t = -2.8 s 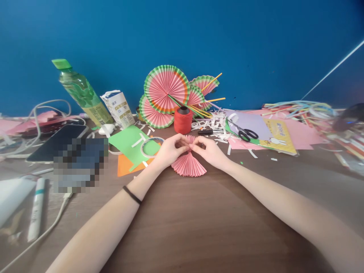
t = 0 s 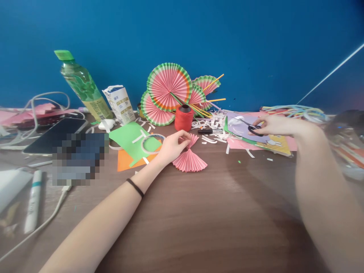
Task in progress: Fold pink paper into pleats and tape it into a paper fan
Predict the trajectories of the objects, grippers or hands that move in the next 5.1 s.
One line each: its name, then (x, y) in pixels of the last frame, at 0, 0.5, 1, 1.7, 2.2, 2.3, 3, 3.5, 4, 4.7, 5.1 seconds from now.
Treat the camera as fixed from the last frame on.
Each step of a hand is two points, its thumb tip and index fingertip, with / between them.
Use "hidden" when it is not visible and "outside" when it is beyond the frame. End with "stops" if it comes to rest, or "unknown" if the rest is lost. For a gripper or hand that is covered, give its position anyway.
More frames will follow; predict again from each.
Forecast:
black-handled scissors: (252, 127) (243, 133) (238, 137) (213, 146) (216, 145) (216, 145) (219, 142) (222, 144) (210, 147) (208, 148) (207, 147)
right hand: (252, 131)/(253, 131) (248, 135)/(242, 133) (239, 140)/(230, 136) (216, 153)/(206, 147) (216, 149)/(206, 145) (216, 149)/(206, 145) (217, 146)/(208, 142) (223, 149)/(211, 146) (213, 153)/(204, 147) (210, 154)/(203, 149) (210, 154)/(201, 149)

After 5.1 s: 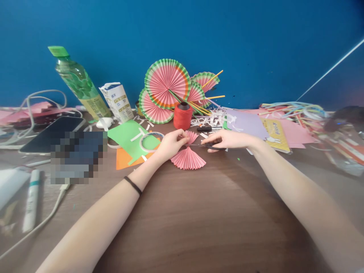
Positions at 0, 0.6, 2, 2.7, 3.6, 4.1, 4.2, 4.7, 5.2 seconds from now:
pink pleated paper fan: (188, 151) (188, 151) (187, 148) (187, 148) (185, 147) (193, 145) (192, 142) (195, 140) (197, 149)
black-handled scissors: (206, 145) (206, 145) (220, 140) hidden (237, 138) stops
left hand: (189, 139)/(187, 142) (189, 139)/(186, 142) (185, 131)/(184, 134) (156, 116)/(158, 117) (153, 127)/(159, 122) (156, 125)/(162, 121) (158, 124)/(163, 121) (173, 137)/(177, 135) (162, 149)/(159, 149)
right hand: (209, 151)/(199, 146) (208, 151)/(199, 147) (216, 146)/(207, 142) unknown

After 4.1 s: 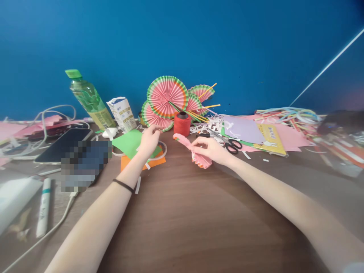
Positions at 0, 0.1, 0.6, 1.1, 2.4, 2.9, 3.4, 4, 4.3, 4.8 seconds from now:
pink pleated paper fan: (193, 151) (192, 149) (194, 147) (197, 155) (191, 158) stops
thin white tape roll: (158, 150) (158, 150) (158, 150) (159, 150) (178, 141) stops
left hand: (158, 133)/(163, 130) (160, 133)/(165, 130) (174, 144)/(177, 143) (164, 156)/(161, 156) (180, 150)/(190, 140) (185, 148)/(183, 156) (183, 149)/(183, 155) (179, 147)/(184, 152) (178, 148)/(188, 148) (178, 146)/(187, 147)
right hand: (192, 149)/(190, 151) (193, 149)/(192, 149) (197, 151)/(197, 145) (203, 153)/(196, 149) (195, 150)/(183, 137) (195, 147)/(192, 136) (191, 147)/(196, 146) (192, 146)/(196, 145) (191, 146)/(197, 146) (192, 145)/(199, 147)

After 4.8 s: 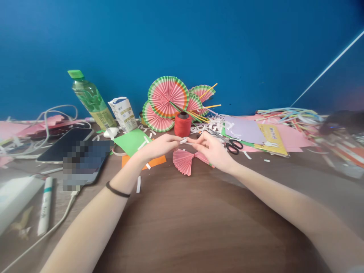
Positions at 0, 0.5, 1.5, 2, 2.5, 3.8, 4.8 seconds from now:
pink pleated paper fan: (192, 158) (192, 158) (186, 161) (183, 141) (183, 136) (184, 139) (195, 136)
thin white tape roll: (179, 141) (172, 140) (154, 144) stops
white tape strip: hidden (190, 140) (179, 134) (196, 116) (200, 124) (199, 106) (208, 104)
left hand: (179, 145)/(188, 146) (173, 142)/(181, 144) (189, 151)/(188, 157) (186, 146)/(182, 146) (183, 139)/(181, 140) (186, 143)/(187, 138) (182, 140)/(180, 137)
right hand: (193, 144)/(200, 147) (195, 139)/(199, 141) (195, 152)/(181, 138) (204, 136)/(202, 121) (205, 129)/(208, 128) (196, 147)/(197, 116) (208, 133)/(210, 110)

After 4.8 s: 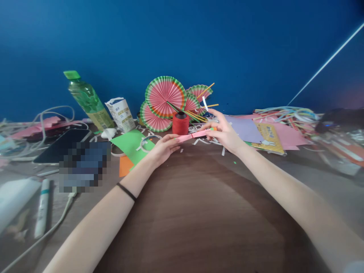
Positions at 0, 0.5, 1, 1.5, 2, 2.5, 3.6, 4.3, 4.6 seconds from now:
pink pleated paper fan: (192, 136) (197, 135) (195, 138) (190, 143) (188, 144) stops
white tape strip: (205, 104) (209, 105) (198, 123) (181, 129) (180, 135) (188, 146) stops
left hand: (179, 140)/(178, 137) (181, 142)/(181, 140) (181, 143)/(182, 138) (184, 145)/(185, 143) (183, 144)/(185, 144) (185, 147)/(185, 144) (186, 148)/(185, 144) stops
right hand: (205, 132)/(207, 110) (212, 128)/(211, 111) (205, 127)/(208, 126) (192, 147)/(189, 135) (194, 150)/(186, 138) (192, 142)/(197, 145) (192, 144)/(198, 146) stops

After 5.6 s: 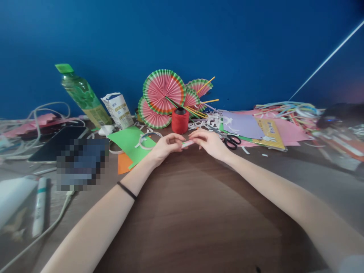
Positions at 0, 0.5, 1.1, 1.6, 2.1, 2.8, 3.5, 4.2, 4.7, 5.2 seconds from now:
pink pleated paper fan: (189, 143) (189, 144) (188, 149) (192, 153) stops
thin white tape roll: (151, 141) (151, 141) (156, 139) (170, 137) (178, 138) (178, 137) (180, 138) (177, 136) (170, 140) (166, 140)
white tape strip: (187, 143) (187, 145) (189, 152) hidden hidden hidden hidden hidden hidden (189, 165)
white tape strip: hidden hidden hidden hidden hidden hidden hidden (188, 134) (195, 138) (185, 126)
left hand: (184, 147)/(184, 141) (184, 148)/(185, 142) (161, 144)/(160, 140) (170, 144)/(171, 142) (181, 151)/(186, 136) (183, 147)/(188, 136) (183, 145)/(187, 148) (177, 139)/(183, 139) (173, 141)/(175, 143) (196, 158)/(194, 155)
right hand: (193, 140)/(190, 140) (191, 143)/(188, 144) (195, 144)/(187, 146) (195, 144)/(184, 139) (193, 147)/(180, 133) (194, 147)/(183, 136) (190, 144)/(185, 139) (192, 140)/(192, 140) (205, 145)/(188, 133) (199, 140)/(185, 130)

